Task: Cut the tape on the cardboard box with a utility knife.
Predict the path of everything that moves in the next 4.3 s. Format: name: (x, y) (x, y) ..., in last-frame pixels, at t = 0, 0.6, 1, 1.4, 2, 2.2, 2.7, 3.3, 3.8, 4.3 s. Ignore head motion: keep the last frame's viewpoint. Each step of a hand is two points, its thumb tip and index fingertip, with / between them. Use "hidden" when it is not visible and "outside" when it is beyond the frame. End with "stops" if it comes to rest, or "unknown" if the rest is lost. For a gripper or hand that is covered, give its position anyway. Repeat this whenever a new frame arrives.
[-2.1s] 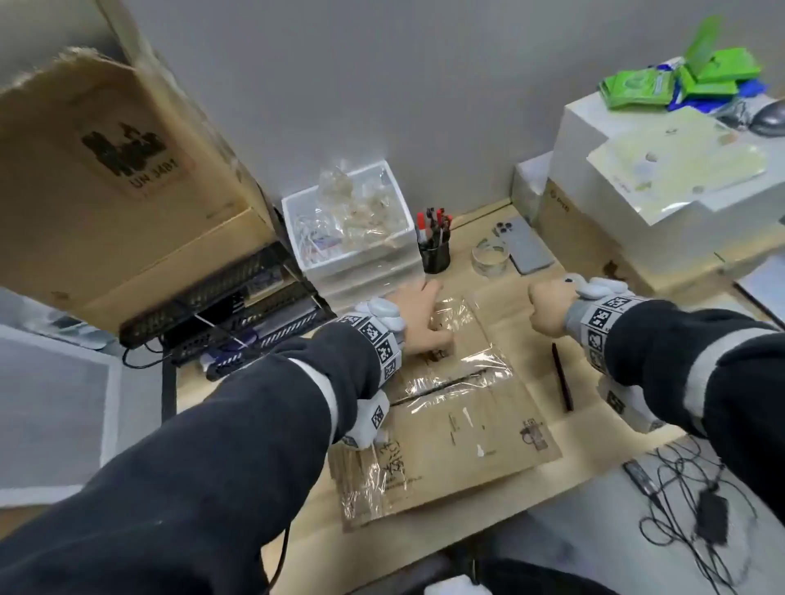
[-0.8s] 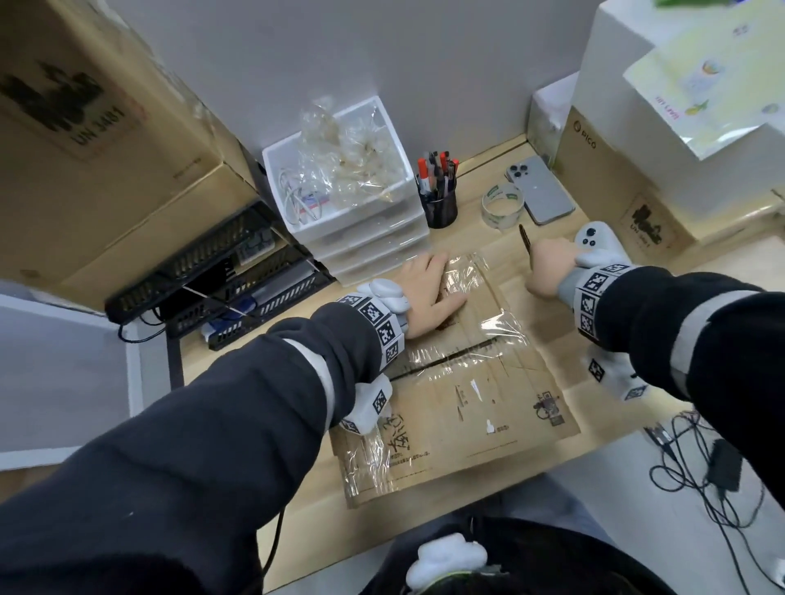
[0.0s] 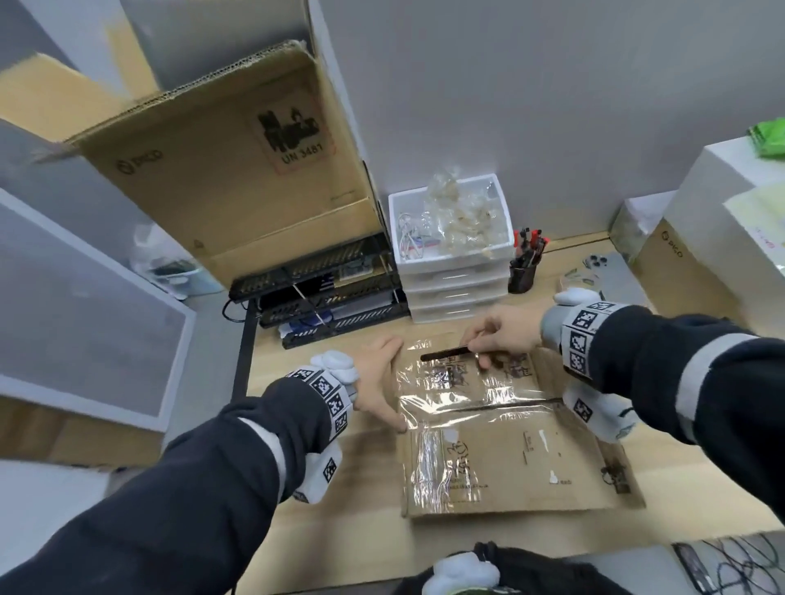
slim black utility knife: (460, 352) (459, 373) (464, 374) (464, 381) (457, 394) (449, 386) (442, 399) (441, 407) (439, 409) (454, 407)
left hand: (407, 427)/(404, 338) (409, 436)/(405, 346) (408, 437)/(406, 347) (409, 439)/(407, 349) (409, 439)/(406, 345) (417, 442)/(404, 336) stops
right hand: (470, 347)/(463, 354) (472, 359)/(461, 373) (490, 376)/(479, 387) (485, 387)/(477, 380) (475, 402)/(473, 396) (447, 378)/(463, 401) (443, 390)/(465, 411) (443, 401)/(463, 417) (442, 401)/(462, 418) (458, 403)/(480, 414)

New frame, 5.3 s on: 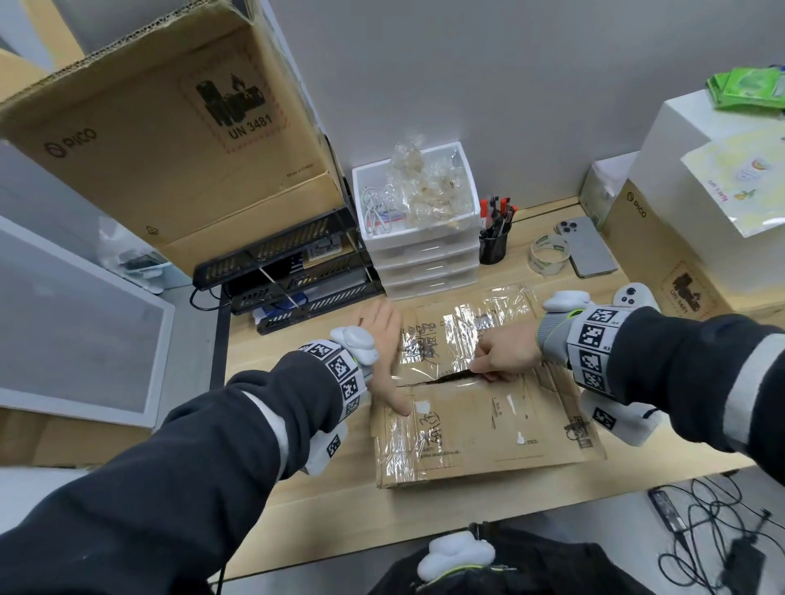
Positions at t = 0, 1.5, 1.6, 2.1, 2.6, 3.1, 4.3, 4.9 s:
taped brown cardboard box: (472, 385) (416, 391) stops
slim black utility knife: (466, 373) (439, 371) (438, 371) (454, 363) (466, 360) (487, 353) (541, 341) (568, 325)
left hand: (415, 408)/(393, 329) (373, 431)/(361, 319) (399, 424)/(385, 318) (419, 426)/(415, 315) (449, 404)/(421, 333) (451, 413)/(438, 325) (449, 401)/(442, 320) (441, 376)/(441, 309)
right hand: (469, 365)/(495, 380) (443, 360)/(468, 367) (443, 360)/(468, 368) (457, 355)/(483, 365) (472, 350)/(495, 359) (494, 344)/(521, 354) (545, 332)/(571, 344) (574, 317)/(595, 339)

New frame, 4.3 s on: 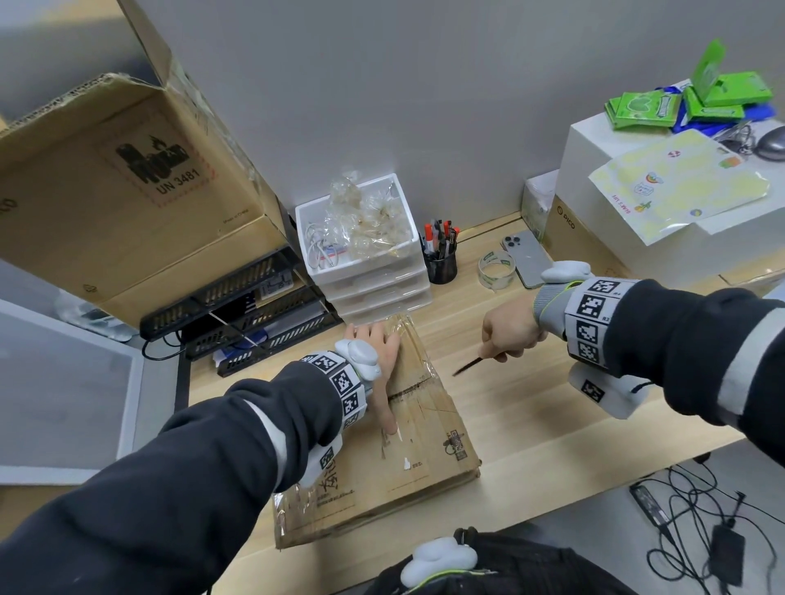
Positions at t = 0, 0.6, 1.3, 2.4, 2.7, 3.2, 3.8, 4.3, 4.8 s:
taped brown cardboard box: (362, 427) (362, 427) (362, 427) (362, 427) (362, 427) (362, 427) (369, 423) (367, 426) (385, 413)
slim black utility knife: (478, 361) (506, 340) (473, 359) (483, 377) (490, 386) (521, 397) (486, 395) (487, 328) (450, 297)
left hand: (397, 429)/(388, 348) (389, 405)/(387, 337) (394, 399)/(384, 332) (398, 399)/(382, 336) (397, 398)/(382, 338) (395, 396)/(382, 334) (397, 393)/(368, 339) (378, 386)/(345, 365) (314, 381)/(317, 366)
right hand: (482, 351)/(506, 360) (511, 333)/(531, 352) (475, 351)/(470, 368) (482, 368)/(482, 386) (489, 378)/(491, 396) (516, 387)/(520, 406) (475, 444)/(478, 417) (460, 362)/(475, 343) (431, 337)/(445, 328)

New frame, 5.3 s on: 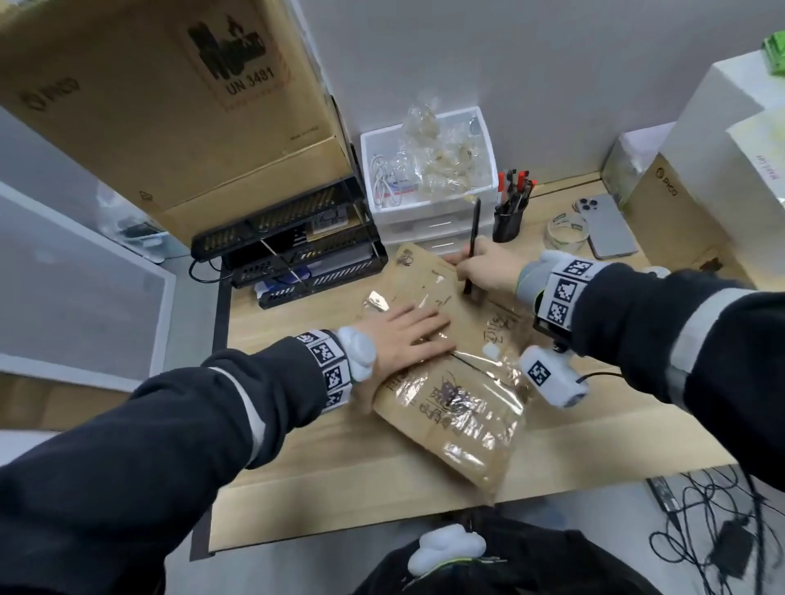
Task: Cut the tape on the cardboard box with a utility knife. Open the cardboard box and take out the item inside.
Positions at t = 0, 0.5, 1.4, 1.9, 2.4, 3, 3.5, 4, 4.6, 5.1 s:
taped brown cardboard box: (444, 362) (436, 365) (430, 341) (431, 339) (431, 339) (431, 339) (431, 339) (430, 338) (440, 344) (442, 344)
slim black utility knife: (472, 245) (430, 251) (503, 251) (519, 279) (519, 284) (531, 298) (568, 292) (548, 311) (562, 316) (564, 312)
left hand: (368, 409)/(453, 331) (389, 442)/(456, 345) (459, 410)/(448, 314) (476, 407)/(458, 303) (477, 404)/(459, 307) (476, 403)/(459, 309) (477, 400)/(456, 312) (437, 294)/(407, 275) (466, 299)/(431, 267) (467, 258)/(436, 270)
right hand: (456, 277)/(453, 272) (416, 287)/(419, 269) (507, 244)/(506, 270) (519, 272)/(534, 291) (517, 280)/(532, 298) (529, 295)/(551, 312) (561, 290)/(559, 306) (555, 326)/(534, 317) (566, 324)/(566, 327) (569, 315)/(572, 322)

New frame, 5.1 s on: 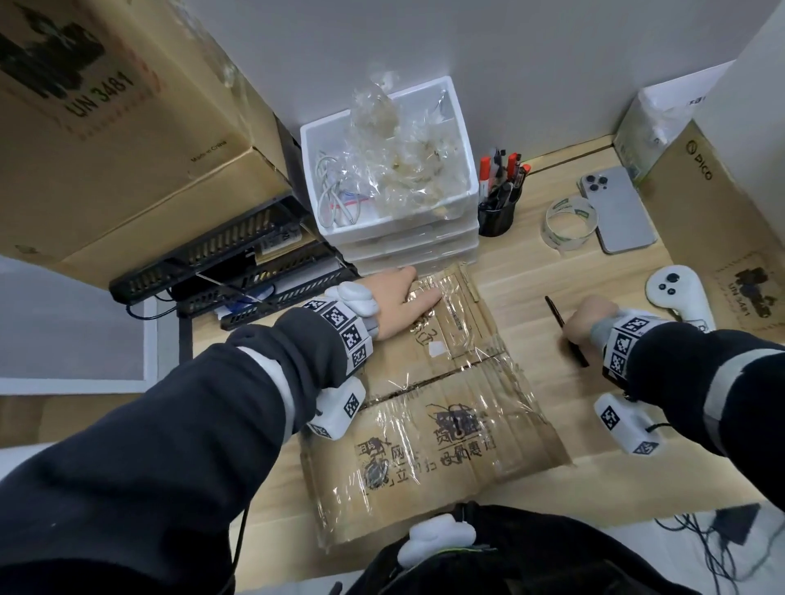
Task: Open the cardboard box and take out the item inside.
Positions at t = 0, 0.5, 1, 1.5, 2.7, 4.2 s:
taped brown cardboard box: (417, 395) (417, 395) (417, 394) (416, 397) (405, 409) (406, 401)
slim black utility knife: (565, 331) (568, 363) stops
left hand: (442, 290)/(409, 295) (420, 321)/(390, 291) (359, 376)/(349, 373) (358, 404)/(350, 414) (367, 440)/(377, 407) (378, 450)/(388, 401)
right hand: (571, 331)/(575, 339) (513, 309)/(512, 310) (456, 284)/(450, 290) (422, 376)/(428, 376) (423, 412)/(405, 404) (418, 424)/(414, 408)

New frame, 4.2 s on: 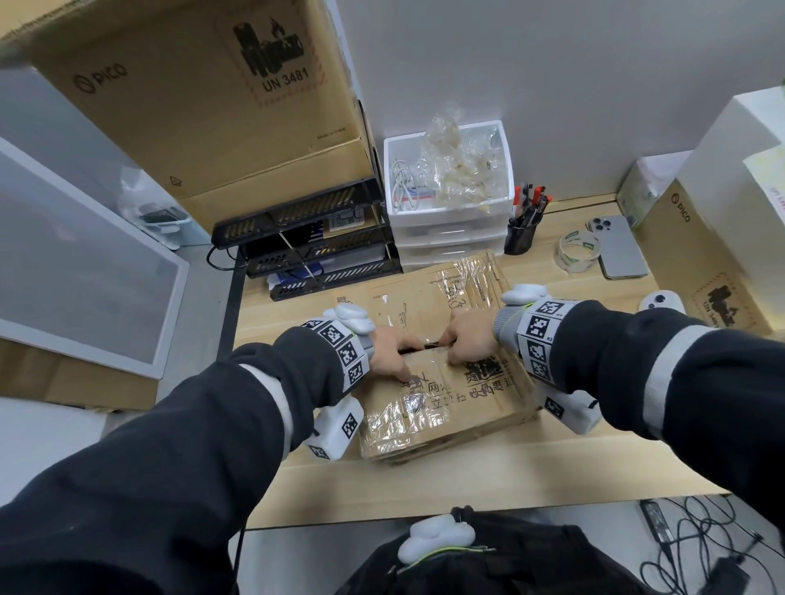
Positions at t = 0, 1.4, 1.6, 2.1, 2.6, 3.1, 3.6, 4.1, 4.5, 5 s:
taped brown cardboard box: (435, 353) (436, 357) (439, 362) (454, 384) (445, 379) (445, 375) (453, 382) (447, 375) (440, 361) (440, 360)
left hand: (413, 377)/(421, 349) (388, 365)/(376, 375) (393, 380)/(379, 378) (422, 431)/(401, 411) (425, 467)/(425, 427) (424, 451)/(425, 432) (423, 403)/(421, 382) (411, 371)/(406, 340) (370, 307)/(357, 286) (370, 299)/(344, 275)
right hand: (449, 358)/(444, 355) (460, 334)/(485, 339) (473, 349)/(500, 354) (524, 419)/(521, 422) (531, 450)/(514, 450) (523, 468)/(509, 441) (476, 379)/(477, 385) (457, 339)/(448, 313) (474, 280)/(469, 241) (487, 281)/(470, 226)

